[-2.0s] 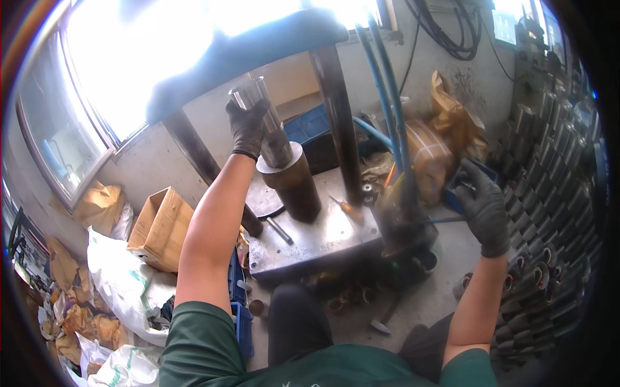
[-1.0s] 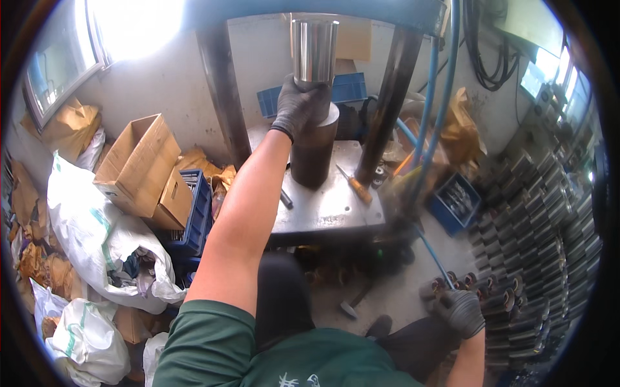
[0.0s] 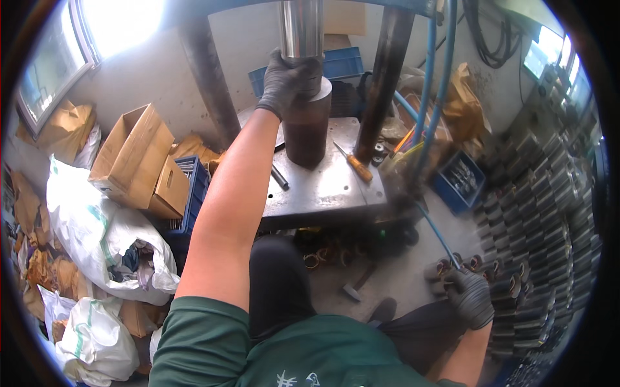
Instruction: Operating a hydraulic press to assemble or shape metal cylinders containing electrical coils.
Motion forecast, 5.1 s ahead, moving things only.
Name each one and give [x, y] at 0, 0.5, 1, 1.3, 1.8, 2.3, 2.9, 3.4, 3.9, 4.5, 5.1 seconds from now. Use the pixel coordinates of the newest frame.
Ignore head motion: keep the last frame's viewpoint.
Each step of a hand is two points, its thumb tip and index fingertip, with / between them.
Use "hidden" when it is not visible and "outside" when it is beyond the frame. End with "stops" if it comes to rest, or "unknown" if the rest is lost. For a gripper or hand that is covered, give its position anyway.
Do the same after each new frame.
shiny steel motor housing with coil: [302, 29] [300, 30] [300, 32] [300, 35] [303, 40] [304, 46] [305, 54] stops
blue press lever with metal knob: [439, 237] [452, 190] [437, 241] [438, 241] [439, 239] [441, 238] [441, 232] [442, 234] [443, 234] [442, 231] [442, 228]
left hand: [317, 63]/[293, 51] [317, 63]/[291, 49] [322, 67]/[292, 48] [320, 66]/[288, 49] [313, 59]/[294, 54] [315, 61]/[294, 51] [319, 63]/[296, 55] [324, 66]/[299, 58] stops
right hand: [448, 286]/[451, 282] [484, 148]/[491, 134] [440, 295]/[444, 296] [442, 290]/[448, 291] [443, 290]/[451, 289] [447, 287]/[449, 285] [456, 278]/[454, 269] [455, 286]/[451, 278] [456, 284]/[454, 278] [460, 276]/[458, 270] [467, 269]/[462, 258]

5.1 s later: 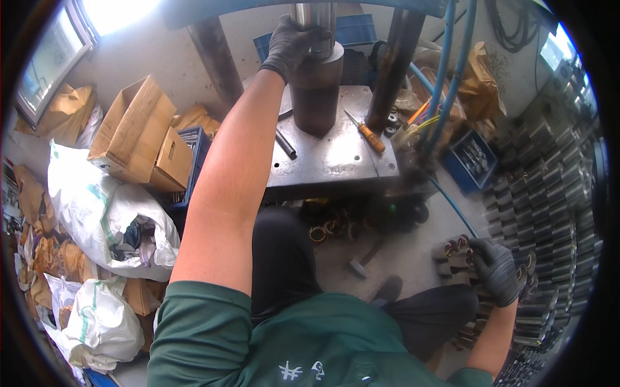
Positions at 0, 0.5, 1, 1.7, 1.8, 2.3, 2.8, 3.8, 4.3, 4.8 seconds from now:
shiny steel motor housing with coil: [315, 21] [314, 19] [321, 82] [337, 139] [333, 146] [334, 152] [311, 144] [405, 240] [396, 234] [389, 231]
blue press lever with metal knob: [455, 208] [468, 152] [464, 198] [472, 210] stops
left hand: [332, 34]/[308, 23] [330, 32]/[293, 10] [346, 100]/[318, 68] [341, 141]/[327, 134] [309, 123]/[286, 118] [321, 126]/[316, 119] [292, 120]/[292, 105] [417, 218]/[418, 211] [401, 202]/[407, 199] [394, 192]/[395, 194]
right hand: [479, 255]/[475, 243] [503, 108]/[512, 94] [495, 202]/[505, 183] [334, 172]/[357, 133] [339, 175]/[353, 136] [329, 172]/[336, 141] [312, 174]/[331, 143] [391, 256]/[413, 254] [388, 258]/[411, 252] [384, 255]/[406, 248]

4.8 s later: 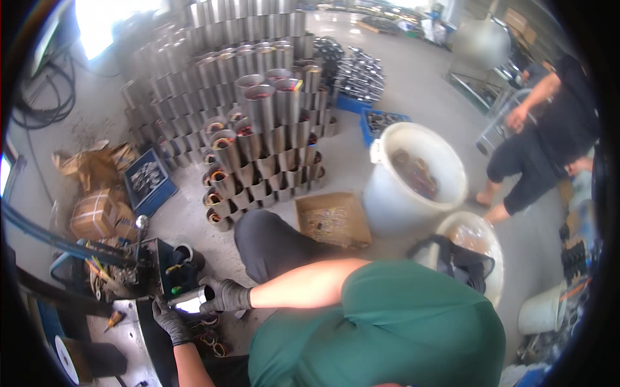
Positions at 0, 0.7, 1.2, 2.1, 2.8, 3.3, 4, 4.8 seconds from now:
shiny steel motor housing with coil: [189, 302] [142, 364] [140, 364] [117, 362] stops
dull steel pressing sleeve: hidden hidden [149, 355] [161, 280] [161, 304] [108, 339] hidden hidden
left hand: [157, 295]/[160, 292] [116, 358]/[118, 360] [120, 366]/[119, 372] [91, 360]/[92, 361] [169, 334]/[154, 326] [134, 343]/[100, 334] unknown
right hand: [204, 313]/[201, 284] [149, 372]/[149, 347] [153, 365]/[149, 342] [174, 268]/[161, 280] [183, 323]/[163, 291] [202, 333]/[169, 307] [217, 330]/[203, 322] [219, 314]/[200, 313]

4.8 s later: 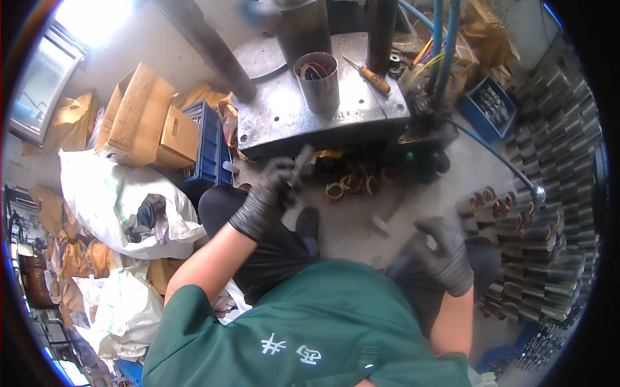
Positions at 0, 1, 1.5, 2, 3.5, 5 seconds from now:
shiny steel motor housing with coil: [318, 82] [318, 82] [316, 82] [414, 162] [573, 234] [575, 236]
left hand: [290, 174]/[290, 166] [341, 175]/[336, 168] [309, 88]/[297, 70] [399, 170]/[405, 159] [425, 208]/[440, 194] [372, 196]/[382, 191]
right hand: [416, 245]/[420, 223] [397, 246]/[395, 221] [382, 239]/[381, 213] [423, 214]/[432, 186] [581, 233]/[586, 230] outside

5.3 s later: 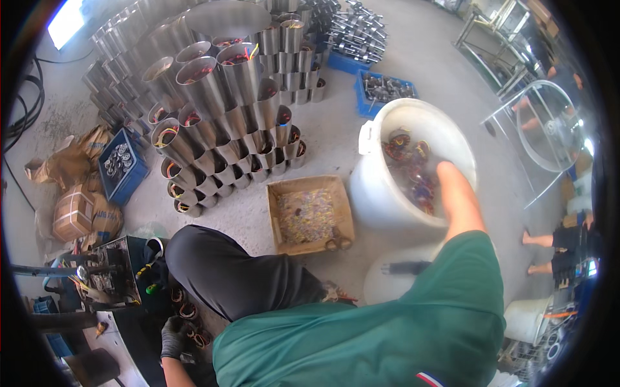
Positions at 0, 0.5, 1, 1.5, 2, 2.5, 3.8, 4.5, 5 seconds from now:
stator with red coils and colored wires: hidden hidden hidden hidden hidden hidden [185, 309] [119, 344] [111, 330]
left hand: [187, 327]/[182, 317] [191, 328]/[182, 322] [191, 330]/[182, 324] [196, 329]/[190, 325] [179, 328]/[170, 321] [150, 320]/[141, 309] [131, 340]/[120, 334] [121, 345]/[113, 343] [110, 352]/[106, 347]
right hand: [420, 175]/[426, 149] [422, 176]/[426, 162] [423, 169]/[429, 144] [412, 155]/[416, 137] [405, 131]/[408, 120] [356, 67]/[355, 64] [179, 316]/[173, 297] [116, 352]/[108, 333] [93, 314]/[105, 329]

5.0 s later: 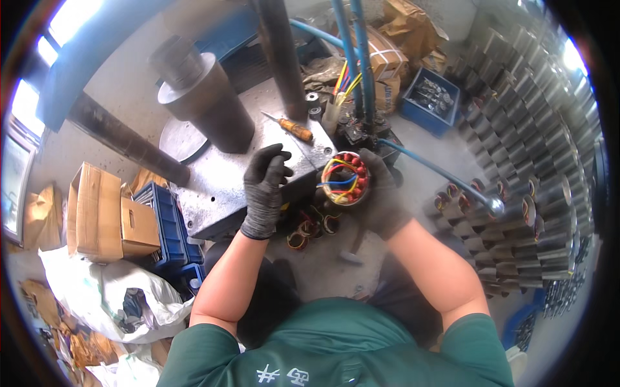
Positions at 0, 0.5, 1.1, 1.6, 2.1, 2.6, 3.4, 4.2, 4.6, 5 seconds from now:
stator with red coils and colored wires: [345, 179] [331, 200] [341, 189] [352, 185] [333, 177] [330, 179] [304, 164] [277, 148] [273, 146] [265, 145]
left hand: [283, 160]/[284, 149] [334, 197]/[330, 174] [337, 189]/[327, 158] [357, 209]/[330, 155] [343, 198]/[314, 158] [337, 201]/[307, 160] [260, 159]/[315, 148] [245, 151]/[295, 133] [242, 150]/[288, 131] [232, 151]/[280, 129]
right hand: [364, 150]/[334, 161] [337, 170]/[319, 169] [358, 160]/[335, 162] [385, 154]/[340, 152] [351, 168]/[341, 150] [335, 213]/[342, 152] [354, 195]/[348, 164] [359, 203]/[347, 192] [350, 209]/[339, 198] [347, 212]/[338, 203]

